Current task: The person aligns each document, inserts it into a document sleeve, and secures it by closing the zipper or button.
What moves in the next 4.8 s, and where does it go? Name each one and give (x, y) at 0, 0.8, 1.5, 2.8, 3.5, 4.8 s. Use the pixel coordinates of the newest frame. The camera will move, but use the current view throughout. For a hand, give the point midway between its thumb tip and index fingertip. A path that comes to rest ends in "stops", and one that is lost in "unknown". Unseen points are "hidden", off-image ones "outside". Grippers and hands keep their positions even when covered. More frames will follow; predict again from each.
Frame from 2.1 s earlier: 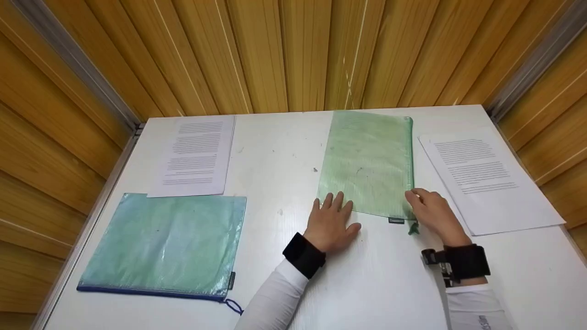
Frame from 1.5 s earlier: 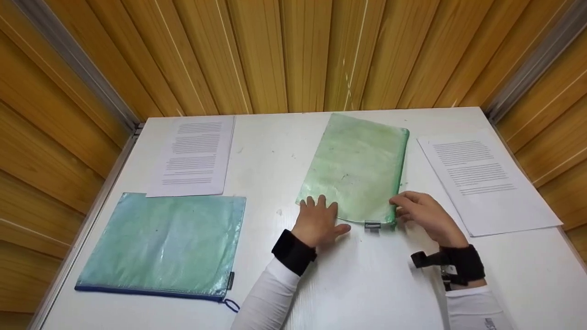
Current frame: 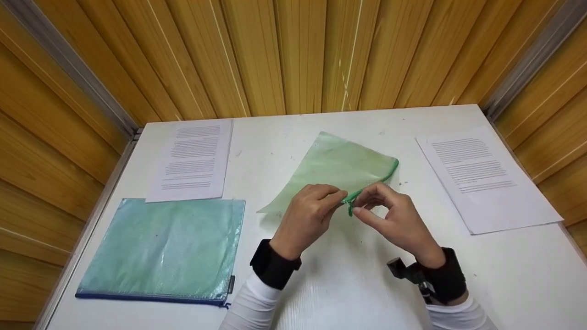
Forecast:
left hand: (350, 202) (353, 204) (353, 207) (344, 200) (336, 193) (330, 189)

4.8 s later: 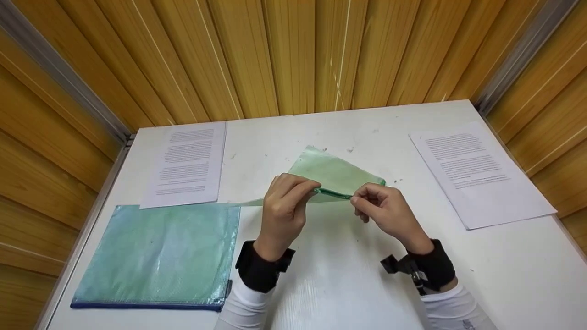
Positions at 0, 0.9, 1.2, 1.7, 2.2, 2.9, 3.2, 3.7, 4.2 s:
left hand: (324, 189) (318, 188) (317, 188) (313, 186) (310, 185) (311, 185) (309, 184) (304, 181) (303, 182)
right hand: (358, 205) (360, 205) (359, 205) (361, 205) (364, 203) (366, 202) stops

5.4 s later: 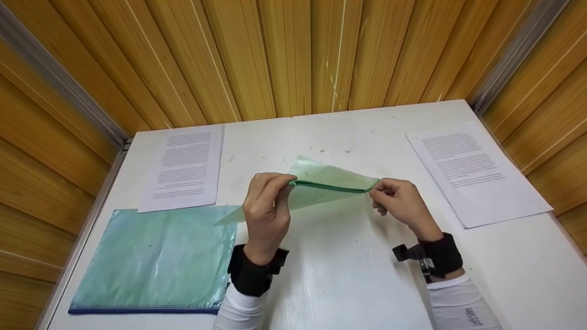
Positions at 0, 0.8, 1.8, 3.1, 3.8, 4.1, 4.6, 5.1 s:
left hand: (299, 182) (295, 181) (291, 181) (287, 181) (286, 182) stops
right hand: (376, 199) (377, 198) (380, 198) (385, 198) stops

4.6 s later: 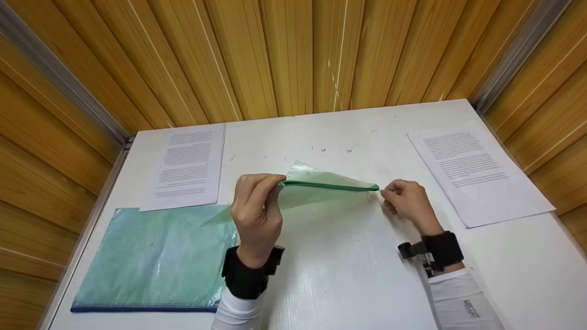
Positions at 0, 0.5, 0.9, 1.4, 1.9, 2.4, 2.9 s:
light green zipper document sleeve: (310, 188) (310, 188) (310, 187) (310, 189) (313, 193) (315, 196) (323, 200)
left hand: (287, 182) (286, 182) (284, 181) (287, 184) (296, 185) (305, 188) (321, 192)
right hand: (389, 197) (391, 197) (391, 197) (391, 198) (393, 200) (376, 201) (357, 213)

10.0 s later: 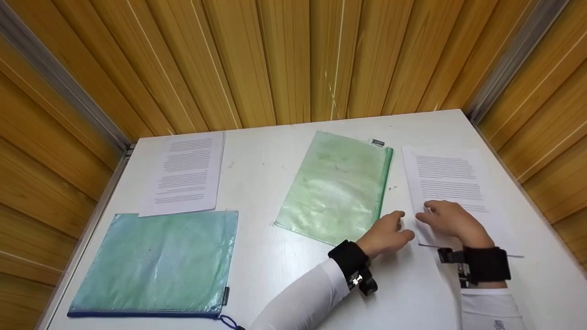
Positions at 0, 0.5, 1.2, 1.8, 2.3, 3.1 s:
white printed document: (453, 194) (444, 200) (438, 204) (435, 203) (405, 189) (377, 180)
left hand: (413, 226) (409, 222) (418, 228) (401, 228) (368, 212) (331, 207)
right hand: (428, 214) (416, 216) (415, 216) (410, 218) (427, 206) (415, 189)

